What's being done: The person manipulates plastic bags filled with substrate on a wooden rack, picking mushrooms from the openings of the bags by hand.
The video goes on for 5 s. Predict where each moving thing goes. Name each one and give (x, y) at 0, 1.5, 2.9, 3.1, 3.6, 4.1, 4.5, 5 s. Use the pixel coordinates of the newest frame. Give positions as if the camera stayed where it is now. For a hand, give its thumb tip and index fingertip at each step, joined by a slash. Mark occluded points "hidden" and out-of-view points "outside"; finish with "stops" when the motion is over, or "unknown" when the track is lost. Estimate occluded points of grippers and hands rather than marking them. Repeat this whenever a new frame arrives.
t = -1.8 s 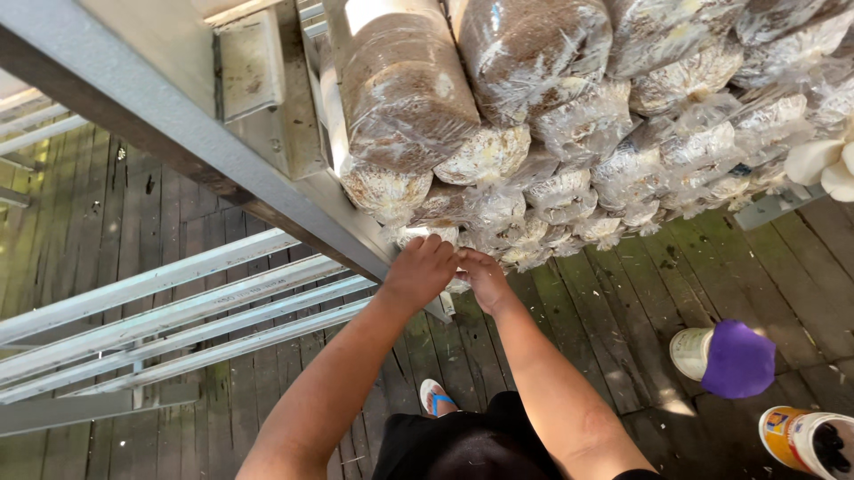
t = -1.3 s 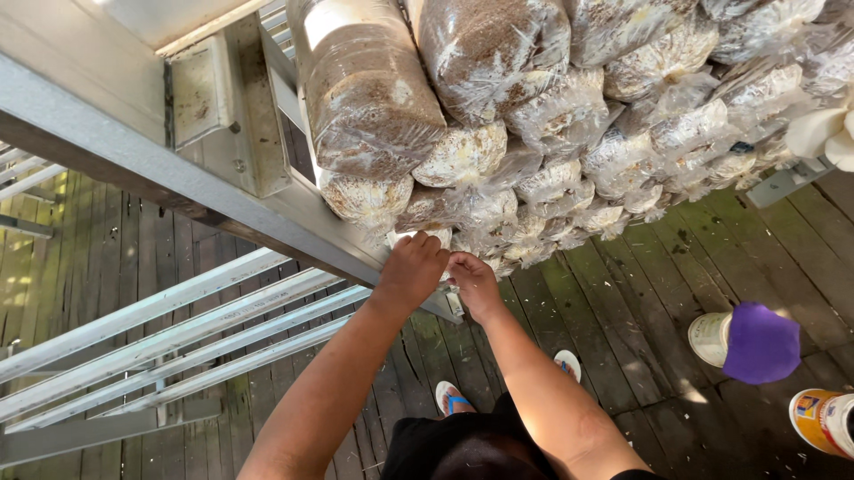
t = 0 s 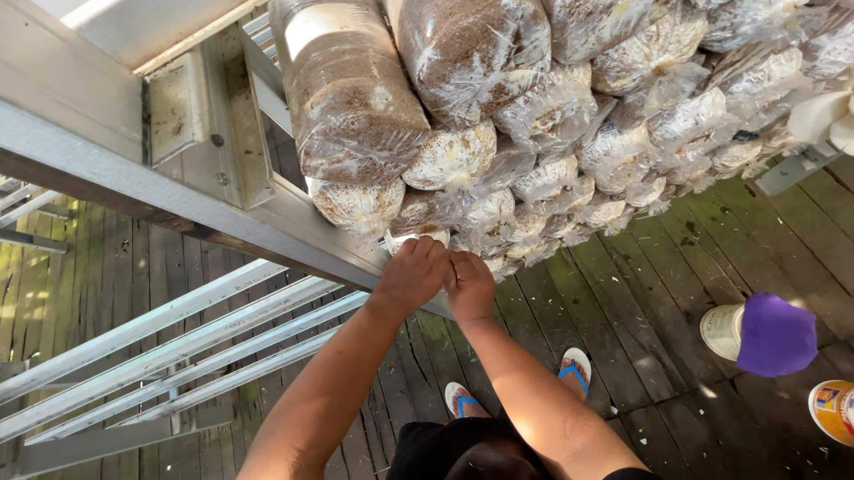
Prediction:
plastic mushroom substrate bag: (416, 240) (415, 247) (393, 251) (391, 251) stops
left hand: (446, 260)/(437, 261) (429, 264)/(421, 260) (408, 271)/(417, 274) (405, 270)/(402, 269) (413, 273)/(404, 269) (413, 275)/(409, 275) stops
right hand: (448, 261)/(447, 249) (439, 262)/(440, 251) (397, 269)/(408, 272) (400, 266)/(411, 267) (404, 269)/(418, 270) (405, 277)/(411, 272) (398, 280)/(406, 270) (398, 282)/(406, 271)

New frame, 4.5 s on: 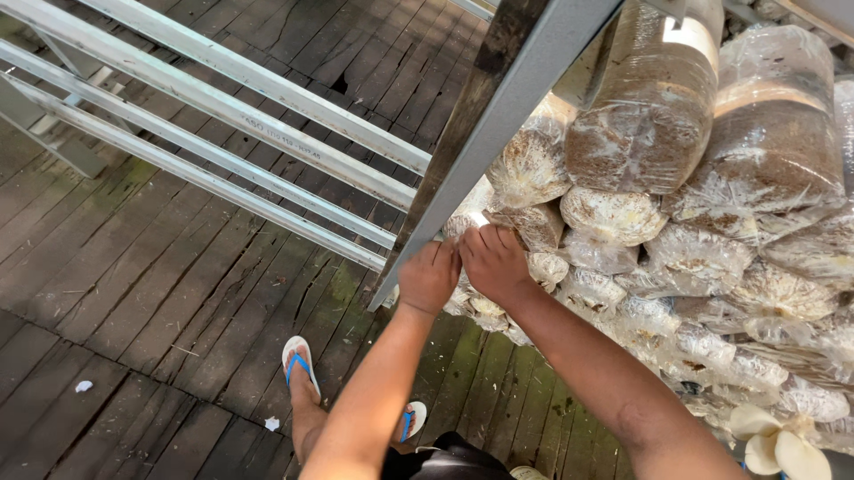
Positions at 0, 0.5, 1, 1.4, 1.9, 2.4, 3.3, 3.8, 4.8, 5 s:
plastic mushroom substrate bag: (467, 220) (465, 220) (465, 222) (470, 243) stops
left hand: (455, 252)/(451, 243) (453, 253)/(450, 243) (444, 252)/(449, 247) (443, 259)/(444, 250) (450, 253)/(446, 242) (449, 252)/(454, 247) (446, 252)/(445, 247) (447, 253)/(449, 259) (463, 261)/(463, 277) (469, 264)/(469, 277)
right hand: (460, 243)/(469, 242) (461, 244)/(470, 243) (462, 245)/(467, 242) (456, 280)/(448, 280) (457, 266)/(451, 268) (457, 266)/(452, 269) (457, 267)/(452, 274) (456, 262)/(452, 268) (479, 262)/(476, 271) (486, 269)/(480, 275)

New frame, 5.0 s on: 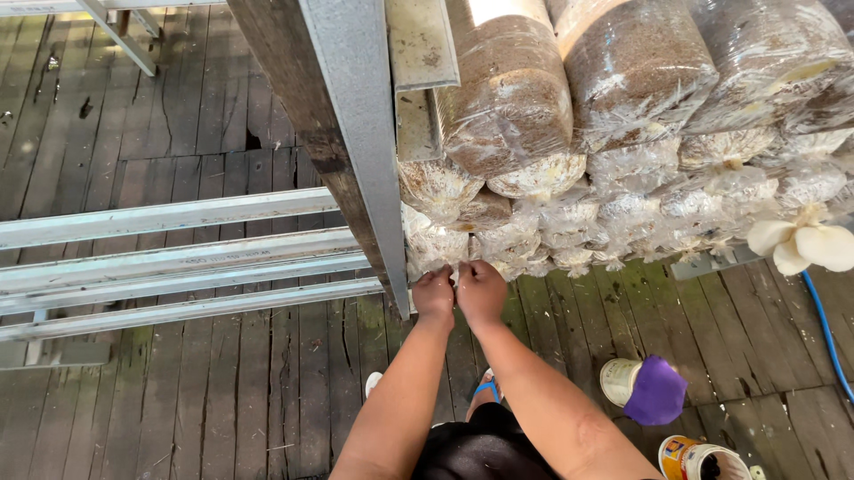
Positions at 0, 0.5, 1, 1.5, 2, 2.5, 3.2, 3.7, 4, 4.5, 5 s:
left hand: (448, 267)/(455, 278) (463, 271)/(459, 271) (469, 256)/(463, 260) (468, 256)/(465, 254) (441, 258)/(438, 253) (434, 265)/(424, 255) (419, 269)/(415, 276) (418, 274)/(414, 276) (416, 288)/(411, 284) (417, 280)/(422, 278) (427, 274)/(433, 280)
right hand: (463, 267)/(461, 273) (463, 264)/(469, 254) (466, 267)/(469, 264) (474, 263)/(482, 259) (473, 263)/(472, 253) (452, 257)/(456, 262) (434, 263)/(442, 263) (428, 268)/(434, 266) (460, 265)/(461, 269) (436, 271)/(435, 277) (448, 271)/(446, 282)

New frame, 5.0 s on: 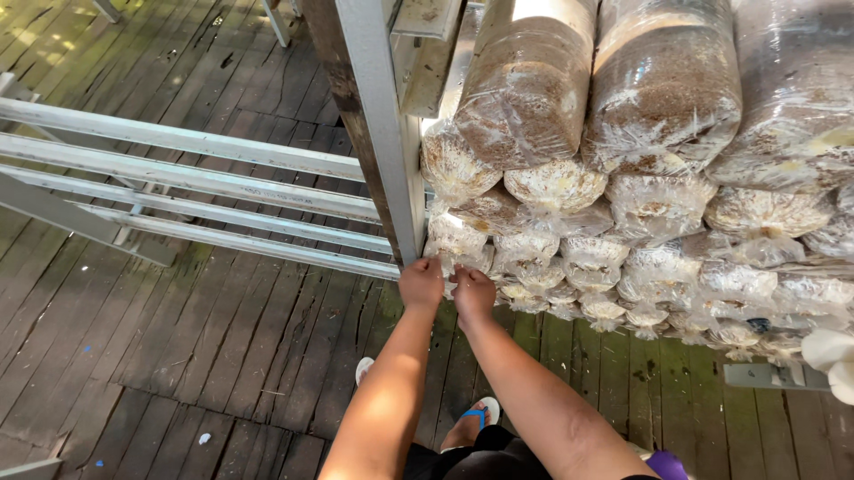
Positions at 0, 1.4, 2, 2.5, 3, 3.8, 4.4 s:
plastic mushroom substrate bag: (456, 243) hidden hidden hidden hidden hidden (432, 226)
left hand: (438, 261)/(442, 270) (435, 202)/(437, 186) (433, 203)/(427, 204) (432, 197)/(429, 194) (438, 198)/(438, 191) (423, 201)/(422, 198) (415, 202)/(417, 199)
right hand: (458, 265)/(453, 274) (455, 204)/(456, 192) (457, 201)/(461, 186) (453, 200)/(455, 193) (453, 201)/(450, 190) (462, 202)/(456, 201) (459, 217)/(462, 211)

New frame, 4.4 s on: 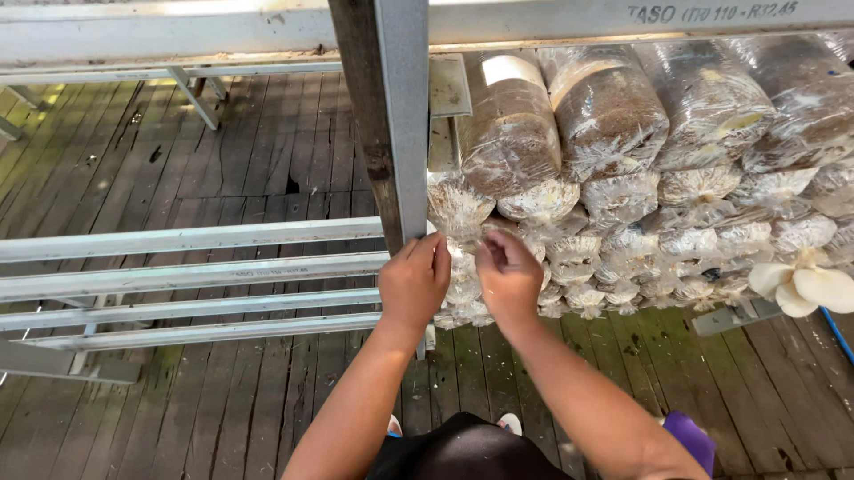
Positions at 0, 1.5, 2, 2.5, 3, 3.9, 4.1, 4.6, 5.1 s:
left hand: (441, 243)/(442, 241) (450, 240)/(455, 244) (447, 241)/(447, 241) (452, 241)/(452, 241) (456, 234)/(455, 235) (448, 237)/(445, 239) (450, 236)/(445, 237) (443, 235)/(438, 232) (444, 217)/(446, 241)
right hand: (480, 247)/(482, 241) (453, 242)/(458, 245) (459, 239)/(465, 244) (462, 234)/(458, 235) (468, 231)/(476, 229) (472, 229)/(468, 224) (480, 223)/(472, 222) (472, 225)/(468, 222) (473, 219)/(480, 211)

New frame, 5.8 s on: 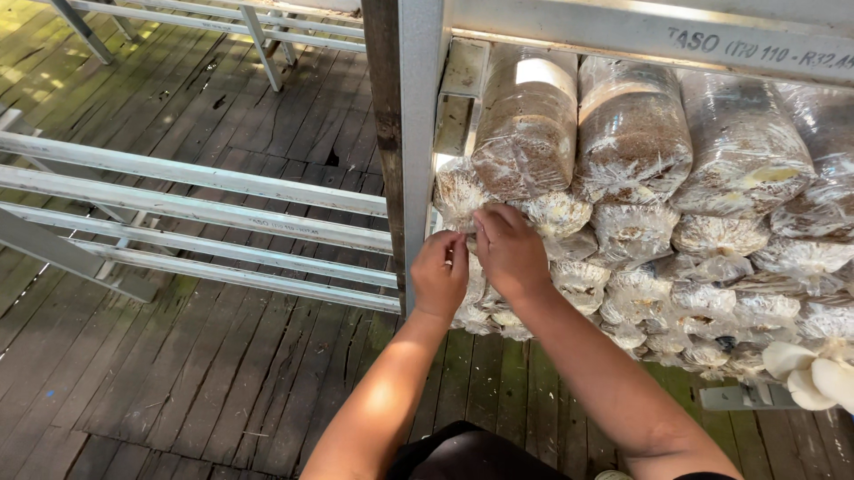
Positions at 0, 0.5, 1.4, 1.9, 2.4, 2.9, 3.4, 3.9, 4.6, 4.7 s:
left hand: (459, 235)/(459, 236) (468, 230)/(467, 225) (468, 233)/(470, 229) (471, 234)/(472, 231) (471, 231)/(474, 236) (467, 235)/(470, 230) (472, 212)/(461, 210) (475, 209)/(462, 214) (469, 218)/(467, 220) (471, 216)/(468, 222)
right hand: (478, 221)/(477, 217) (477, 228)/(490, 221) (486, 238)/(500, 235) (485, 231)/(494, 223) (485, 229)/(485, 222) (484, 218)/(487, 217) (477, 216)/(478, 217) (475, 220)/(475, 235) (483, 229)/(483, 232) (484, 229)/(486, 233)

